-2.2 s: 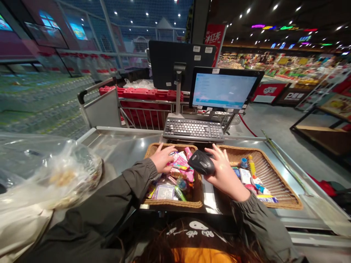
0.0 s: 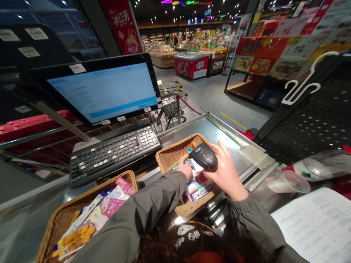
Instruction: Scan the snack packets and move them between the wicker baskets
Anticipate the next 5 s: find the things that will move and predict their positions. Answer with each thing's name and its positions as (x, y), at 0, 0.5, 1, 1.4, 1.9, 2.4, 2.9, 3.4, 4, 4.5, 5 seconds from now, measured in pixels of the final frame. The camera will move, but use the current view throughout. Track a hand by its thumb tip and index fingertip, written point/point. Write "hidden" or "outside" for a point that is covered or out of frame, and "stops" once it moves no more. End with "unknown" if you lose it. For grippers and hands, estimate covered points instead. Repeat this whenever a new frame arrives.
black barcode scanner: (204, 157) (206, 159) (182, 157) (143, 171) (114, 198) (110, 204) (100, 210) (78, 231) (83, 234) (165, 186) (211, 164)
pink packet of candy sticks: hidden (186, 159) (154, 148) (125, 143) (104, 140) (102, 144) (97, 175) (91, 204) (85, 213) (75, 216) (75, 216)
right hand: (206, 169)/(204, 156) (206, 171)/(206, 157) (184, 171)/(182, 157) (150, 186)/(142, 169) (126, 213)/(112, 194) (120, 220)/(107, 201) (111, 225)/(99, 208) (92, 243)/(78, 227) (96, 245)/(82, 224) (169, 200)/(165, 183) (209, 173)/(211, 158)

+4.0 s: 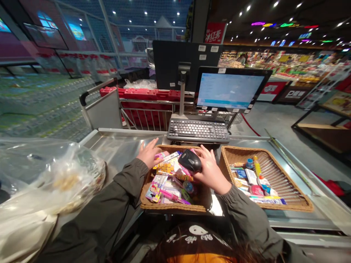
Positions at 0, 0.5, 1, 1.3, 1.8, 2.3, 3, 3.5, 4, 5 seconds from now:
black barcode scanner: (190, 161) (250, 165) (300, 172) (300, 168) (298, 164) (309, 165) (287, 163) (287, 167) (272, 161) (243, 153)
blue candy bottle: (250, 164) (250, 164) (250, 164) (250, 164) (250, 162) (263, 143) (247, 142) (232, 162) (236, 141) (219, 118)
left hand: (163, 158)/(161, 153) (216, 169)/(217, 158) (248, 165)/(252, 158) (251, 157)/(253, 157) (253, 159)/(253, 159) (257, 138)/(255, 142) (239, 143)/(238, 140) (235, 157)/(229, 158) (228, 131)/(225, 138) (209, 110)/(210, 119)
right hand: (195, 171)/(190, 155) (250, 176)/(250, 163) (294, 179)/(301, 168) (296, 176)/(301, 166) (296, 170)/(302, 161) (303, 171)/(313, 160) (284, 173)/(291, 155) (284, 175)/(295, 157) (271, 171)/(274, 157) (245, 164)/(245, 150)

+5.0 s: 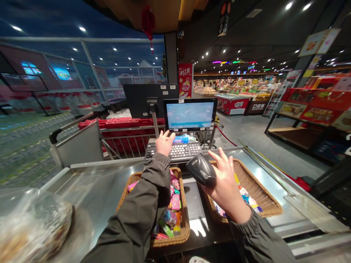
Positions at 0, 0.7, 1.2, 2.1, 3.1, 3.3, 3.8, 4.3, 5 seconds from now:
black barcode scanner: (201, 169) (195, 173) (186, 180) (193, 196) (249, 179) (249, 177) (252, 176) (242, 167) (202, 159)
blue candy bottle: (183, 140) (176, 143) (161, 164) (169, 231) stops
pale pink candy box: hidden hidden hidden hidden hidden (215, 193) (225, 175) (207, 154) (171, 139)
left hand: (174, 134)/(176, 141) (166, 139)/(169, 147) (153, 157)/(153, 166) (171, 211)/(170, 202) (216, 191)/(216, 192) (213, 189)/(212, 191) (218, 177)/(218, 174) (197, 157)/(198, 153) (162, 144)/(163, 140)
right hand: (204, 179)/(202, 166) (199, 182)/(196, 169) (191, 190)/(187, 178) (200, 206)/(193, 192) (250, 188)/(249, 175) (250, 186)/(248, 174) (252, 186)/(252, 173) (241, 176)/(241, 165) (204, 169)/(202, 158)

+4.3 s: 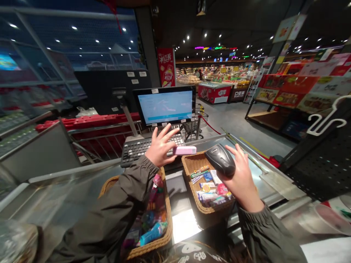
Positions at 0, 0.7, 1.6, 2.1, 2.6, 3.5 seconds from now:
black barcode scanner: (220, 160) (177, 159) (171, 163) (167, 165) (160, 177) (187, 177)
pale pink candy box: (185, 150) (136, 140) (129, 138) (127, 149) (130, 184) (160, 208)
left hand: (175, 154)/(176, 150) (131, 146)/(132, 141) (126, 144)/(127, 139) (123, 154)/(124, 149) (124, 188)/(127, 184) (160, 193)/(167, 181)
right hand: (219, 169)/(220, 158) (180, 169)/(177, 157) (173, 175)/(169, 159) (171, 176)/(167, 162) (166, 187)/(159, 173) (191, 188)/(188, 175)

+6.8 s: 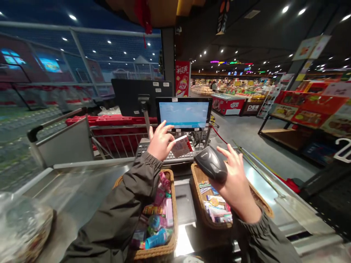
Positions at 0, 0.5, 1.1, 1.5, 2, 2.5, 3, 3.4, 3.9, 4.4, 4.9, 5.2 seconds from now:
black barcode scanner: (211, 164) (196, 170) (192, 174) (183, 173) (172, 176) (160, 190) (183, 188) (242, 189) (264, 189) (256, 181) (256, 181) (258, 180)
flat white and red snack packet: (182, 146) (171, 151) (167, 153) (155, 161) (142, 192) (134, 209) hidden hidden hidden hidden hidden hidden
white egg-shaped candy with blue cap: hidden hidden hidden hidden (235, 194) (235, 194) (235, 194) (235, 194) (235, 194) (233, 194) (232, 194) (231, 174)
left hand: (174, 142)/(174, 144) (163, 145)/(163, 149) (158, 148)/(158, 151) (149, 155)/(148, 158) (137, 183)/(136, 186) (124, 204)/(123, 207) (154, 192)/(155, 189) (205, 190)/(208, 186) (224, 189)/(233, 186) (236, 190)/(239, 189) (232, 194)/(233, 189) (230, 177)/(230, 173)
right hand: (210, 174)/(211, 162) (198, 180)/(196, 168) (194, 184)/(192, 171) (185, 184)/(184, 171) (175, 187)/(174, 176) (166, 201)/(161, 188) (190, 202)/(185, 188) (242, 201)/(243, 187) (261, 198)/(264, 190) (254, 188)/(256, 181) stops

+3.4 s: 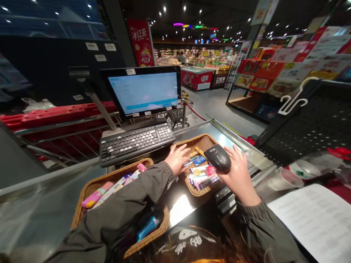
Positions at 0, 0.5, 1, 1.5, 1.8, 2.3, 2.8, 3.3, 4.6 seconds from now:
black barcode scanner: (218, 158) (234, 152) (227, 147) (228, 147) (229, 146) (209, 147) (184, 152) (163, 163) (162, 181)
white egg-shaped candy with blue cap: (212, 161) (212, 161) (211, 162) (210, 162) (208, 146) (183, 125) (150, 125) (118, 132) (135, 183)
left hand: (186, 168)/(189, 164) (203, 161)/(210, 156) (213, 158)/(215, 156) (210, 162)/(210, 157) (207, 149)/(207, 146) (184, 128)/(185, 125) (151, 131)/(149, 123) (113, 139)/(120, 128) (134, 187)/(135, 181)
right hand: (218, 168)/(218, 157) (233, 161)/(234, 153) (227, 153)/(227, 147) (227, 153)/(228, 147) (228, 153)/(230, 146) (213, 153)/(209, 143) (190, 158)/(186, 150) (170, 171)/(165, 160) (171, 187)/(162, 175)

